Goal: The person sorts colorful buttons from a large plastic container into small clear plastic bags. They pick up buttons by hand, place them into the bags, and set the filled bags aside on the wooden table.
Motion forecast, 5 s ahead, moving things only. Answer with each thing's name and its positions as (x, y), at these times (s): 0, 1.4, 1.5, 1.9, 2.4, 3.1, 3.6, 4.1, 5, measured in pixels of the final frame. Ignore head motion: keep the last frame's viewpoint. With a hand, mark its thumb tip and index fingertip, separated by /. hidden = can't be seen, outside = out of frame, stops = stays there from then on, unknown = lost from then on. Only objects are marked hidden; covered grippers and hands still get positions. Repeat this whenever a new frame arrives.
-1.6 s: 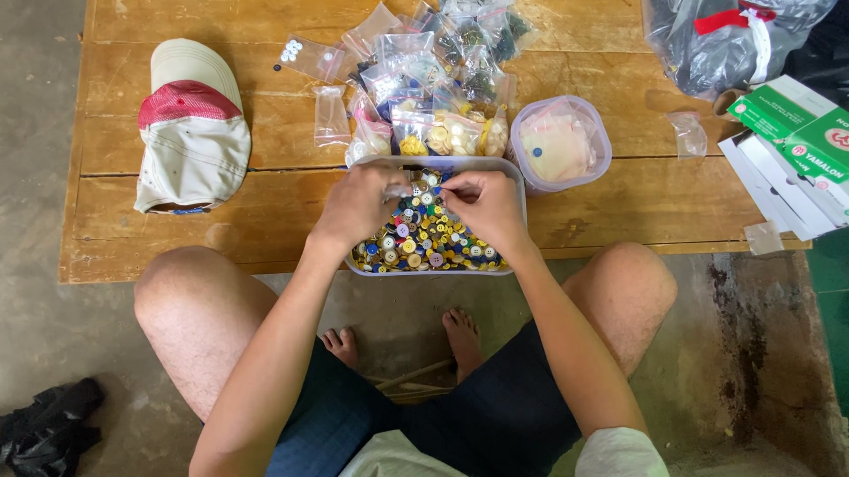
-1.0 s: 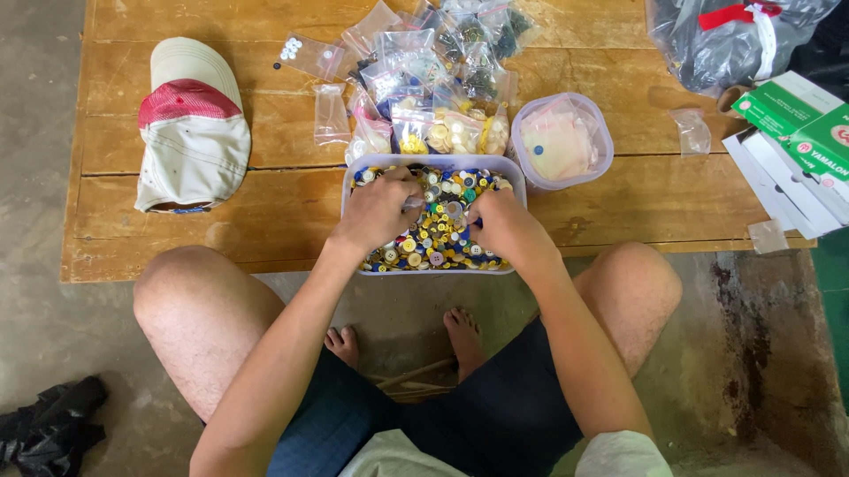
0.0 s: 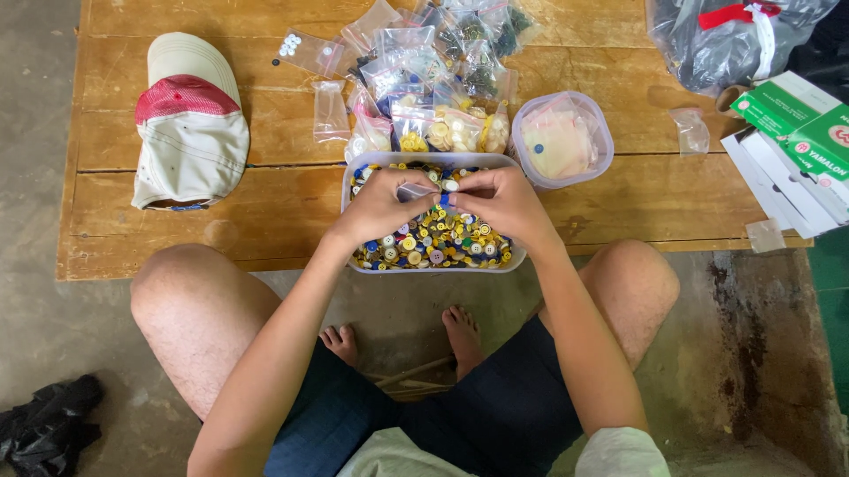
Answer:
small clear zip bag of blue buttons: (414, 192) (394, 173) (394, 173) (402, 178) (400, 179) (403, 181) (400, 176) (420, 191) (426, 197)
bunch of blue buttons: (446, 199) (440, 188) (439, 188) (433, 194) (439, 183) (436, 184) (437, 184) (449, 185) (442, 190)
left hand: (434, 197)/(442, 196) (428, 185)/(429, 171) (428, 185)/(427, 171) (437, 183)/(439, 171) (427, 185)/(432, 166) (425, 187)/(435, 172) (417, 170)/(432, 161) (444, 202)/(427, 189) (439, 216)/(416, 203)
right hand: (447, 201)/(452, 188) (440, 183)/(439, 176) (440, 184)/(440, 177) (437, 185)/(433, 176) (453, 178)/(436, 171) (443, 179)/(431, 172) (442, 173)/(430, 170) (449, 169)/(443, 171) (446, 197)/(431, 161)

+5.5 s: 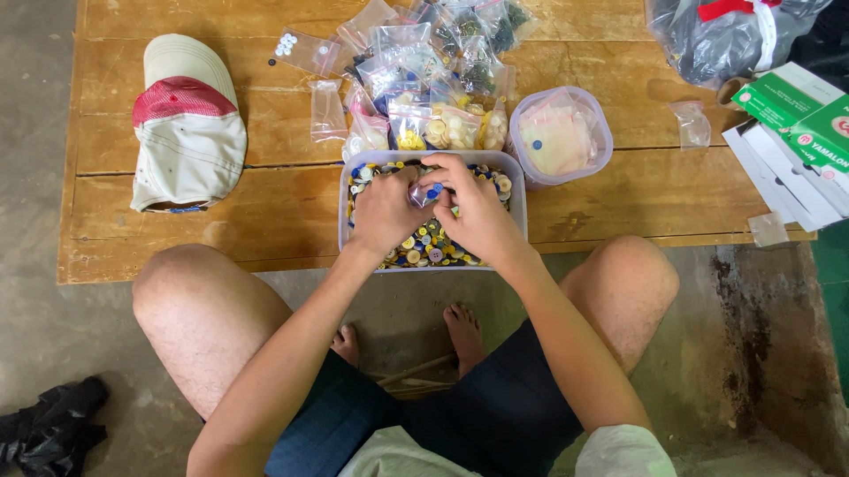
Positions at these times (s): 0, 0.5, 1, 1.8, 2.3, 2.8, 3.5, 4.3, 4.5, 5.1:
small clear zip bag of blue buttons: (423, 193) (419, 190) (376, 164) (401, 166) (387, 160) (411, 164) (424, 176) (422, 157) (423, 159) (430, 157)
left hand: (437, 205)/(416, 198) (442, 200)/(416, 193) (385, 123)/(387, 131) (424, 152)/(421, 149) (407, 148)/(402, 158) (424, 159)/(423, 146) (430, 183)/(438, 165) (447, 179)/(453, 145) (449, 184)/(453, 156) (442, 154)/(451, 140)
right hand: (445, 196)/(423, 163) (436, 187)/(424, 167) (454, 185)/(444, 180) (432, 204)/(423, 191) (442, 224)/(440, 213) (441, 221)/(440, 213) (469, 180)/(468, 171) (448, 155)/(435, 149) (449, 160)/(434, 153) (459, 136)/(452, 141)

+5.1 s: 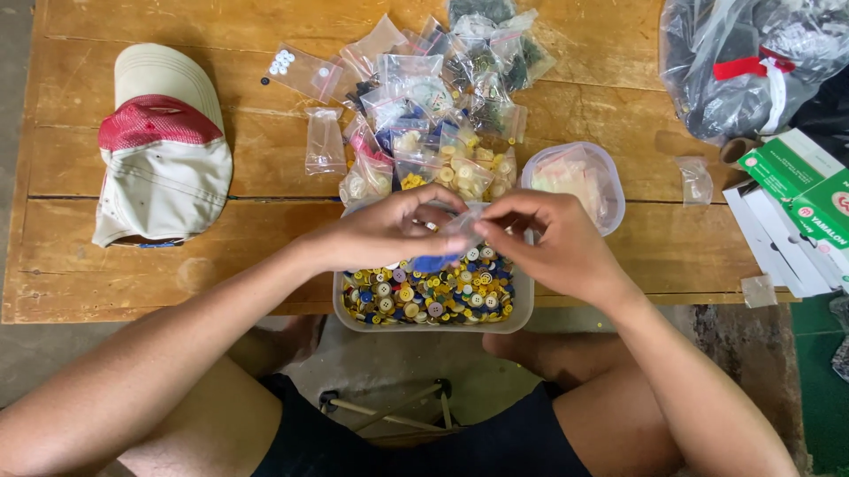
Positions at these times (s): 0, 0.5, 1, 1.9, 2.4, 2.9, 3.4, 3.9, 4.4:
small clear zip bag of blue buttons: (447, 242) (453, 210) (454, 216) (453, 219) (450, 224) (410, 185) (412, 227) (412, 250) (415, 252)
left hand: (464, 246)/(469, 219) (433, 225)/(447, 207) (449, 228)/(462, 216) (452, 222)/(468, 212) (444, 251)/(460, 229) (424, 214)/(443, 200) (412, 242)/(432, 226) (412, 270)/(420, 263) (412, 269)/(418, 260)
right hand: (482, 226)/(473, 229) (503, 208)/(479, 205) (476, 233)/(468, 206) (482, 219)/(482, 214) (490, 216)/(486, 214) (480, 258)/(470, 251) (427, 255)/(430, 245) (448, 258)/(441, 250) (440, 276)/(432, 273)

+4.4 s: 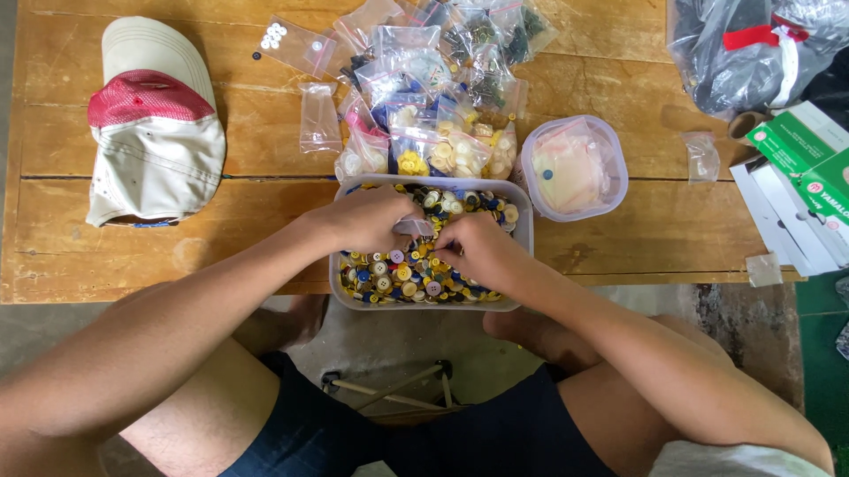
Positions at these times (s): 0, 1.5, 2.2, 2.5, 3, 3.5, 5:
small clear zip bag of blue buttons: (414, 227) (419, 229) (420, 184) (419, 180) (424, 202) stops
left hand: (411, 244)/(418, 235) (423, 247)/(440, 233) (438, 217)/(447, 190) (444, 210)/(448, 192) (451, 224)/(445, 206) (453, 212)/(451, 199) (456, 217)/(467, 197)
right hand: (439, 251)/(432, 249) (441, 274)/(455, 266) (459, 215)/(447, 209) (456, 217)/(444, 210) (467, 196)/(454, 183) (459, 202)/(442, 195) (462, 209)/(438, 205)

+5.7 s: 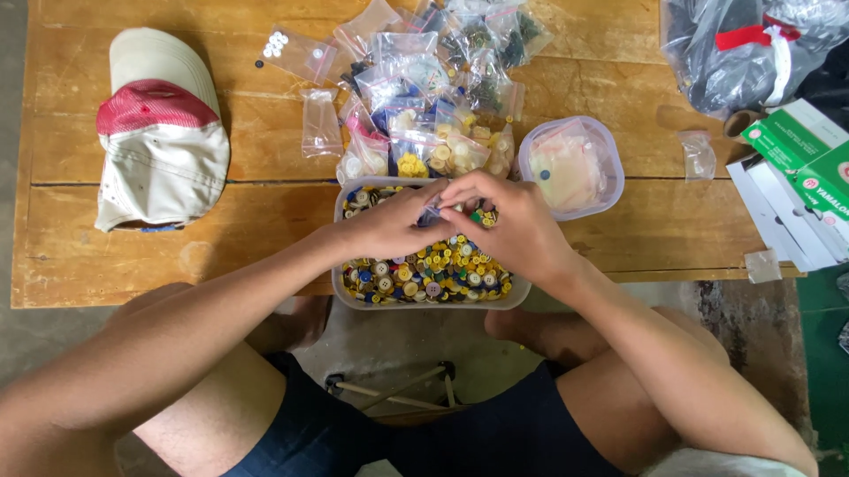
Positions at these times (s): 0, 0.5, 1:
left hand: (458, 227)/(467, 202) (450, 229)/(465, 194) (440, 202)/(455, 189)
right hand: (448, 213)/(440, 195) (448, 212)/(436, 190) (463, 231)/(464, 216)

